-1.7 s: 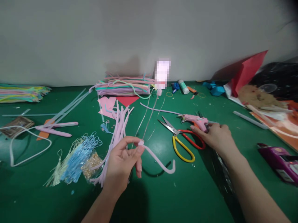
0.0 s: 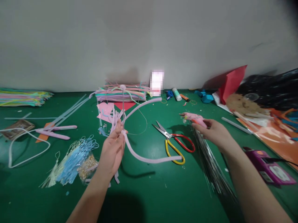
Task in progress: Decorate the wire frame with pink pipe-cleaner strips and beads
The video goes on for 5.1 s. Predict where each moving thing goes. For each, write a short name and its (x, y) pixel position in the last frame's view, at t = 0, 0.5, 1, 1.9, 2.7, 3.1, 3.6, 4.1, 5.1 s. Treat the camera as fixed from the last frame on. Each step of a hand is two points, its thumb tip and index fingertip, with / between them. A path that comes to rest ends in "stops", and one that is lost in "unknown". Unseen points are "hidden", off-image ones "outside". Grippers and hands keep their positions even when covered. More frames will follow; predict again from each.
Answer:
wire frame with stick and pink knots: (124, 115) (134, 117) (143, 122) (131, 121) (133, 121) (129, 120) (131, 119) (129, 120) (146, 125)
pink pipe cleaner: (148, 161) (149, 183) (157, 192) (151, 175) (154, 155) (155, 153) (154, 154) (153, 156) (171, 169)
pink pipe cleaner: (139, 107) (160, 131) (160, 147) (142, 115) (126, 103) stops
pink hot glue gun: (196, 120) (191, 124) (193, 126) stops
scissors with red and yellow handles: (171, 139) (171, 139) (171, 139) (171, 139) (171, 140) (169, 152) (173, 152) (172, 157) (155, 163)
left hand: (125, 133)/(124, 131) (131, 136)/(132, 129) (136, 142)/(137, 140) (128, 139)/(128, 140) (132, 140)/(132, 136) (130, 138)/(130, 136) (131, 138)/(130, 135) (128, 137)/(132, 137) (142, 145)/(144, 150)
right hand: (193, 124)/(197, 124) (188, 126)/(195, 129) (164, 155)/(164, 157) (157, 118)/(154, 122) (170, 160)/(171, 141) (173, 166)/(174, 158) (180, 162)/(178, 153) (179, 167)/(174, 153) (161, 170)/(157, 152)

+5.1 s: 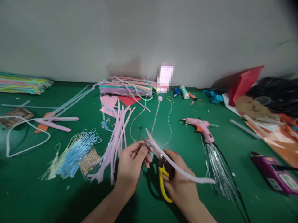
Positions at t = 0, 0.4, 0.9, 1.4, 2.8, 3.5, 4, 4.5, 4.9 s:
wire frame with stick and pink knots: (155, 121) (155, 123) (139, 121) (148, 123) (150, 123) (155, 124) (155, 125) (153, 126) (157, 125)
pink pipe cleaner: (179, 170) (181, 163) (175, 131) (175, 131) (160, 121) (148, 118) stops
scissors with red and yellow handles: (162, 162) (161, 161) (165, 158) (173, 169) stops
left hand: (149, 143)/(151, 148) (150, 143)/(151, 151) (136, 136)/(139, 135) (142, 144)/(146, 145) (143, 141)/(147, 145) (146, 147)/(148, 151) (148, 146)/(147, 147) (146, 147)/(146, 148) (147, 147)/(148, 146)
right hand: (167, 169)/(163, 151) (164, 164)/(158, 158) (157, 157)/(163, 153) (174, 170)/(176, 160) (169, 126)/(166, 122) (151, 149)/(150, 148) (150, 149)/(150, 147) (146, 151)/(145, 149) (151, 149)/(153, 143)

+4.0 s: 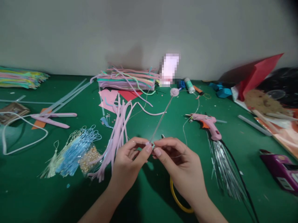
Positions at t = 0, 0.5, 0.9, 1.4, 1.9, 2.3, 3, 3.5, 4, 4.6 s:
wire frame with stick and pink knots: (160, 121) (158, 123) (162, 122) (163, 121) (172, 128) (172, 127) (170, 126) (152, 119) (161, 126) (169, 130)
left hand: (152, 145)/(150, 146) (149, 146)/(149, 147) (151, 146)/(152, 145) (149, 146)/(151, 144) (148, 147)/(153, 146) (151, 147)/(154, 148) (151, 146)/(153, 147) (147, 139)/(145, 142) (150, 146)/(150, 149) (155, 150)/(154, 155)
right hand: (155, 149)/(154, 147) (150, 152)/(149, 149) (156, 148)/(157, 142) (162, 148)/(164, 141) (157, 145)/(153, 146) (156, 148)/(152, 148) (156, 146)/(152, 146) (180, 142)/(180, 133) (176, 139)/(176, 128) (184, 119)/(182, 114)

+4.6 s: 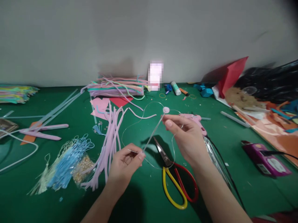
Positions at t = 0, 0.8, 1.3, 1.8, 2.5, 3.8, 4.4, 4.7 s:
wire frame with stick and pink knots: (154, 132) (151, 130) (161, 132) (163, 131) (189, 117) (172, 110) (170, 108) (169, 108)
left hand: (144, 152)/(143, 157) (143, 152)/(142, 155) (150, 155)/(150, 158) (148, 153)/(149, 158) (123, 157)/(123, 162) (150, 145)/(152, 153) (152, 151)/(150, 157) (153, 152)/(151, 158)
right hand: (164, 121)/(164, 117) (212, 109)/(205, 125) (154, 136)/(155, 135) (151, 143)/(157, 142) (180, 119)/(183, 123) (156, 134)/(155, 135) (157, 131)/(155, 132) (157, 135)/(155, 133)

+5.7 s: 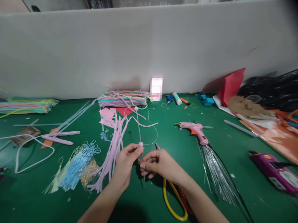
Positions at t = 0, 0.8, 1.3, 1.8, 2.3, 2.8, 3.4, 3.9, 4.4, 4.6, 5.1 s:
wire frame with stick and pink knots: (139, 131) (134, 129) (147, 122) (146, 121) (136, 132) (152, 140) (156, 142) (147, 140) (147, 138) (151, 128) (147, 121)
left hand: (144, 147)/(143, 151) (139, 143)/(138, 146) (146, 150)/(146, 157) (146, 150)/(146, 152) (138, 144)/(139, 147) (151, 156)/(148, 160) (147, 151)/(149, 150) (132, 141)/(138, 141) (129, 138)/(136, 141) (133, 141)/(141, 146) (145, 157)/(142, 156)
right hand: (138, 167)/(140, 166) (134, 176)/(136, 175) (139, 165)/(141, 166) (140, 164)/(141, 163) (132, 179)/(135, 179) (165, 126)/(159, 119) (165, 119)/(156, 118) (159, 116)/(151, 119) (144, 132)/(143, 133) (148, 124)/(147, 125) (143, 116)/(143, 117)

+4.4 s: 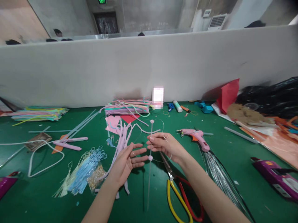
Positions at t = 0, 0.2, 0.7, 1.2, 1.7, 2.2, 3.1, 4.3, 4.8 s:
wire frame with stick and pink knots: (151, 142) (154, 133) (151, 127) (150, 127) (147, 127) (136, 123) (143, 126) (154, 130) (155, 134)
pink pipe cleaner: (147, 133) (147, 133) (147, 133) (147, 133) (147, 133) (144, 130) (202, 120) (172, 123) (171, 124)
left hand: (135, 143)/(141, 145) (138, 145)/(146, 151) (150, 160)/(146, 160) (147, 156)/(146, 158) (148, 159)/(146, 163) (142, 152)/(140, 157) (146, 156)/(144, 160) (157, 167)/(154, 172) (134, 144)/(135, 149)
right hand: (148, 137)/(147, 138) (152, 130)/(151, 130) (148, 123)/(148, 124) (145, 125)/(147, 127) (143, 128)/(144, 128) (144, 132)/(143, 131) (187, 123)/(181, 125) (156, 122)/(159, 123) (154, 125)/(153, 123)

